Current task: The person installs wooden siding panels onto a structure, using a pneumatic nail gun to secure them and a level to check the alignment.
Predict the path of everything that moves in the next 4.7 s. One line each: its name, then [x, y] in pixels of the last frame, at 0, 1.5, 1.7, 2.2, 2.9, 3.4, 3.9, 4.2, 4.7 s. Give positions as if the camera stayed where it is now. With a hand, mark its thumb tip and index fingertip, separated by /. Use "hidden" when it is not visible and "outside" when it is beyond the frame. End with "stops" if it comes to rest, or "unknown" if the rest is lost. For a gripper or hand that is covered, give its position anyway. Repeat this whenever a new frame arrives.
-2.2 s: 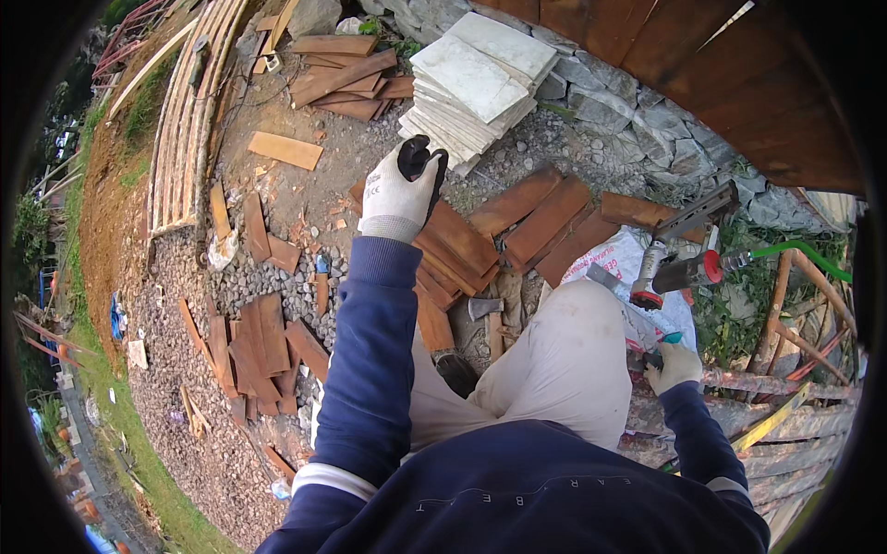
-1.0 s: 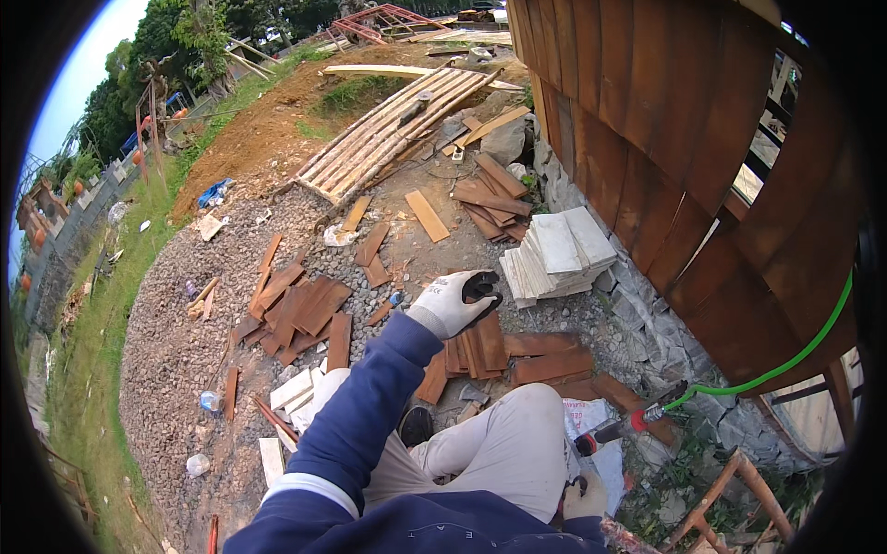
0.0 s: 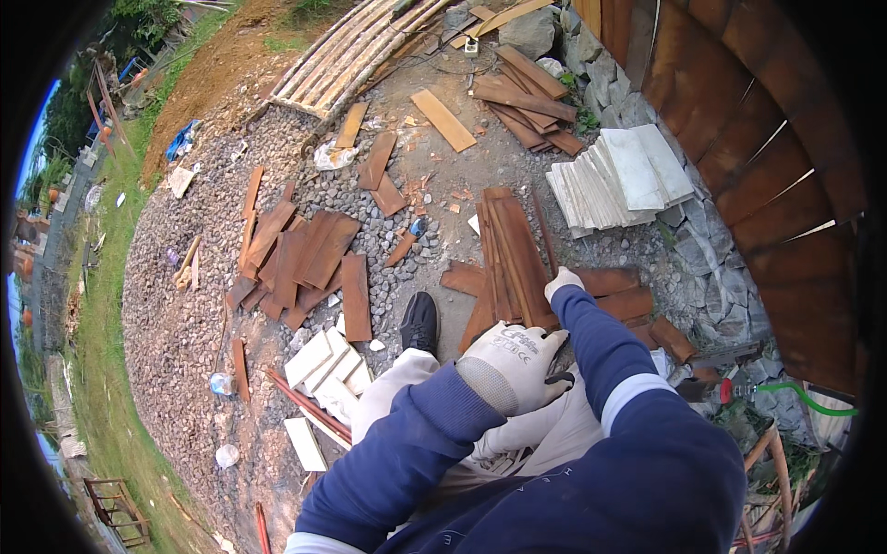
pneumatic nail gun with green hose: [710, 379] [710, 379] [710, 379] [710, 379] [710, 379] [706, 388] [730, 375] [777, 386] [784, 382]
brown wooden siding plank: [545, 235] [822, 373] [832, 379] [832, 369] [833, 373] [818, 400] [833, 397] stops
right hand: [548, 281]/[555, 270] [800, 404]/[811, 396] [809, 393]/[820, 383] [815, 382]/[827, 373] [816, 381]/[828, 375] [709, 424]/[742, 410] [728, 403]/[740, 401] [765, 411]/[778, 410] [773, 404]/[787, 402]

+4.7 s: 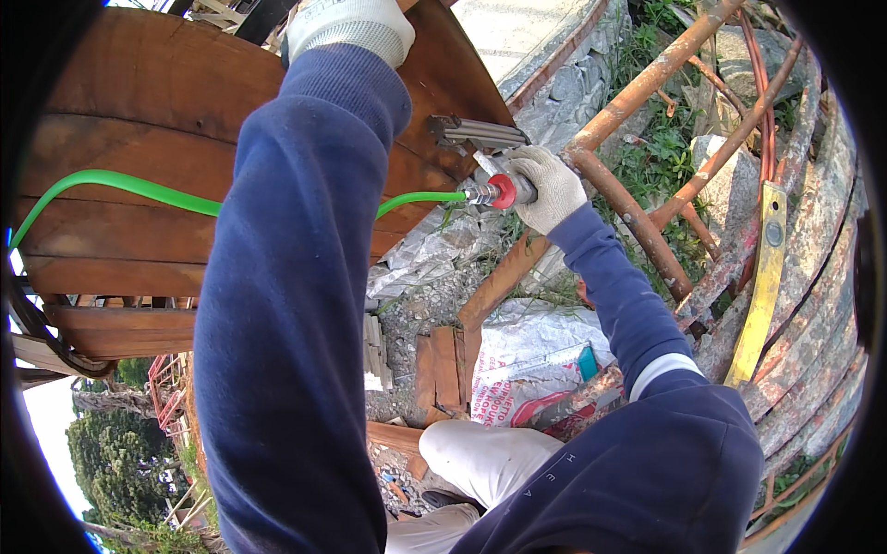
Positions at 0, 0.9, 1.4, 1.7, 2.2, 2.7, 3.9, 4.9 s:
pneumatic nail gun with green hose: [496, 166] [483, 182] [491, 169] [489, 169] [483, 180] [402, 126] [421, 114] [410, 353]
brown wooden siding plank: [464, 72] [462, 71] [457, 69] [460, 70] [468, 67] [448, 103] stops
left hand: [387, 11]/outside [389, 14]/outside [387, 21]/outside [390, 22]/outside [427, 25]/outside [448, 516]/[444, 481] [385, 483]/[380, 472] [419, 508]/[405, 492]
right hand: [520, 195]/[514, 167] [517, 202]/[505, 184] [529, 191]/[516, 166] [527, 193]/[513, 168] [529, 203]/[517, 178] [493, 128]/[465, 103] [485, 144]/[449, 112] [434, 381]/[424, 356]

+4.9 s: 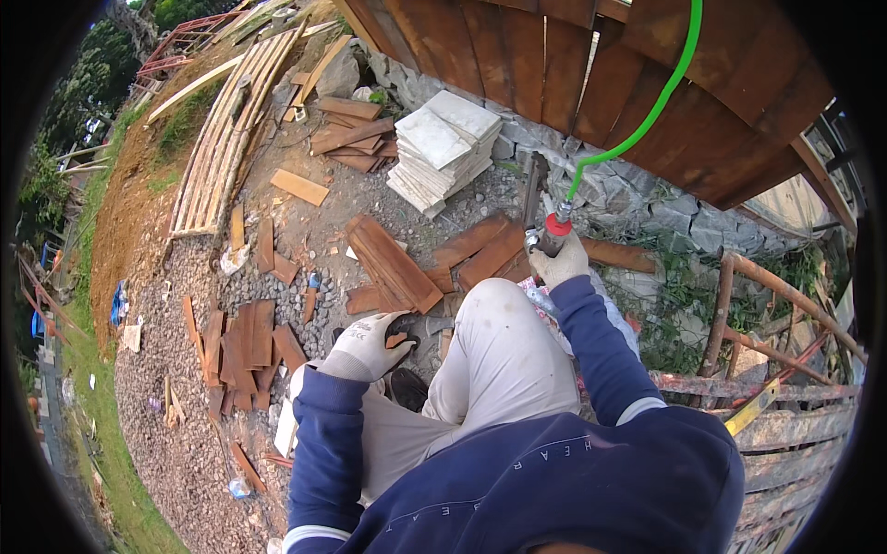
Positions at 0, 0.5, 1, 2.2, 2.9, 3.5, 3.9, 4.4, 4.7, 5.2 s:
pneumatic nail gun with green hose: [543, 215] [607, 256] [607, 256] [607, 256] [607, 256] [607, 256] [607, 256] [607, 256] [607, 256] [630, 271]
brown wooden siding plank: [395, 263] [395, 263] [387, 257] [813, 134] hidden hidden [817, 104] [809, 132] [818, 121] hidden
left hand: [410, 345]/[404, 315] [416, 378]/[412, 342] [401, 367]/[391, 336] [519, 53]/[536, 6] unknown
right hand: [534, 253]/[546, 229] [460, 291]/[461, 243] [419, 292]/[431, 266] [784, 227]/[805, 207] [809, 148]/[820, 137] [807, 154]/[822, 143] [806, 152]/[823, 142] [791, 194]/[820, 205] [610, 296]/[661, 257] [606, 283]/[614, 273]

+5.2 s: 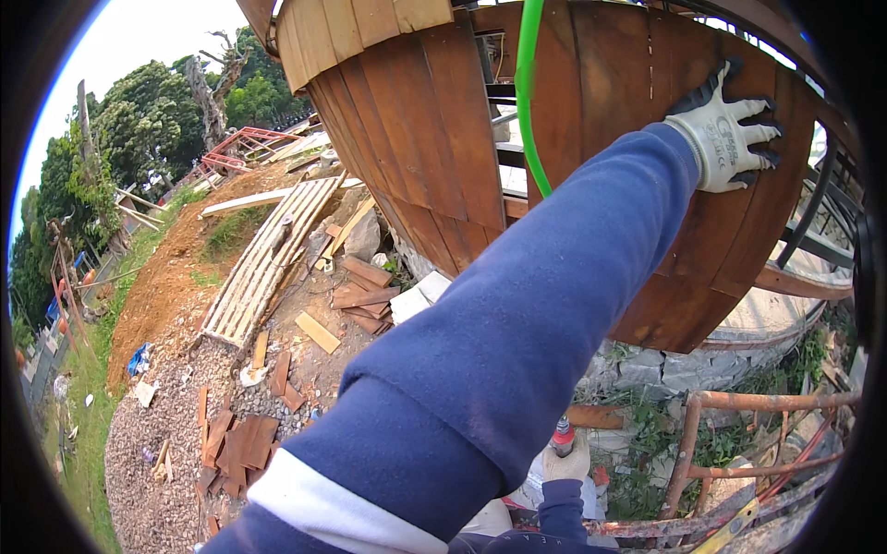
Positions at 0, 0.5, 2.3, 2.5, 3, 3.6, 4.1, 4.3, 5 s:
pneumatic nail gun with green hose: [561, 436] [738, 378] [719, 346] [769, 274] [770, 156] [745, 148] [701, 243] [589, 374] [521, 387]
left hand: [737, 174]/[759, 154] [723, 157]/[748, 147] [707, 229]/[727, 186] [532, 283]/[620, 198] [379, 370]/[382, 355] [370, 383]/[370, 371] [360, 386]/[360, 373] [355, 392]/[358, 379] [405, 490]/[410, 471]
right hand: [551, 447]/[561, 437] [707, 403]/[722, 381] [711, 358]/[720, 341] [786, 299]/[797, 282] [819, 188]/[811, 162] [800, 183]/[789, 148] [739, 295]/[744, 262] [600, 413]/[613, 390] [515, 408]/[536, 392]

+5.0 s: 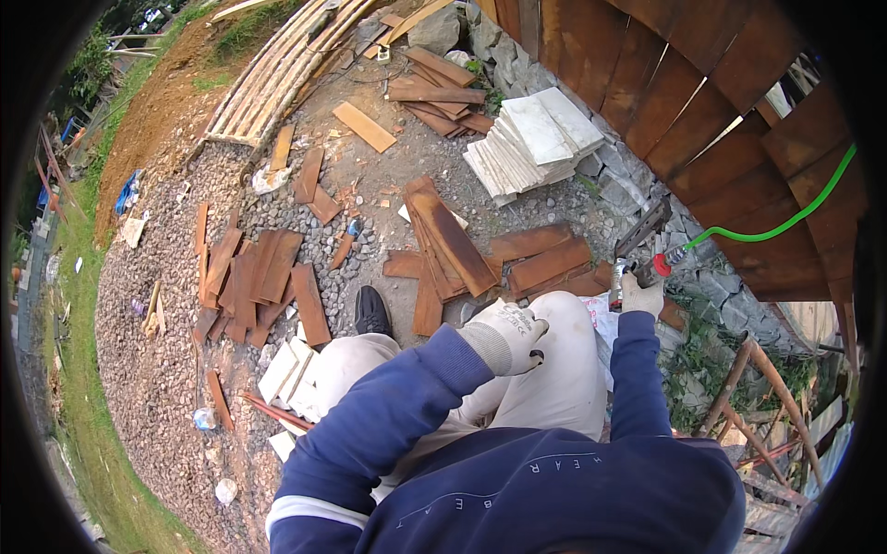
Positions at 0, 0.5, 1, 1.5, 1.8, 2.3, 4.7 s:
pneumatic nail gun with green hose: [642, 253] [674, 321] [674, 321] [674, 321] [674, 321] [674, 321] [646, 265]
brown wooden siding plank: [452, 242] [452, 242] [441, 235] [438, 193] [495, 197] [620, 205] [846, 305]
left hand: [534, 357]/[532, 328] [537, 376]/[524, 356] [511, 364]/[503, 342] [489, 294]/[477, 302] [445, 172]/[464, 191] [681, 216]/[675, 203] unknown
right hand: [625, 273]/[646, 264] [497, 251]/[504, 223] [467, 282]/[485, 252] [456, 249]/[457, 238] [517, 313]/[514, 288] [612, 330]/[636, 292] [599, 277]/[621, 268]

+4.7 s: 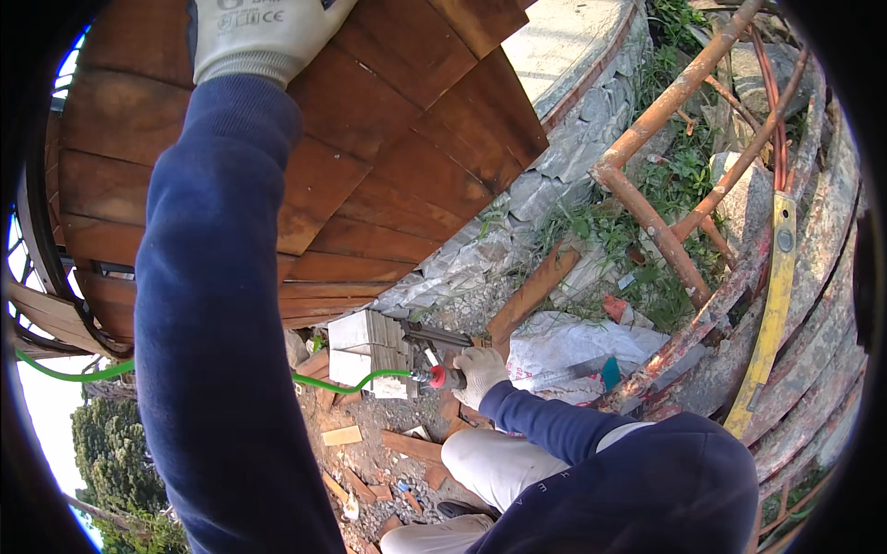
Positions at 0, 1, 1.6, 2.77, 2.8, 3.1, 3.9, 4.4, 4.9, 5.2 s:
pneumatic nail gun with green hose: [446, 360] [493, 113] [461, 130] outside outside outside [470, 350] [448, 383] [476, 367] [456, 390]
brown wooden siding plank: [485, 17] outside outside outside outside outside outside outside hidden hidden
left hand: outside outside outside [407, 444]/[409, 437] [407, 446]/[409, 438] [408, 444]/[411, 438] [417, 482]/[414, 468] [425, 505]/[418, 489] [422, 509]/[411, 498] [434, 518]/[431, 516]
right hand: [463, 383]/[464, 358] [577, 123]/[569, 112] [551, 119]/[546, 112] unknown

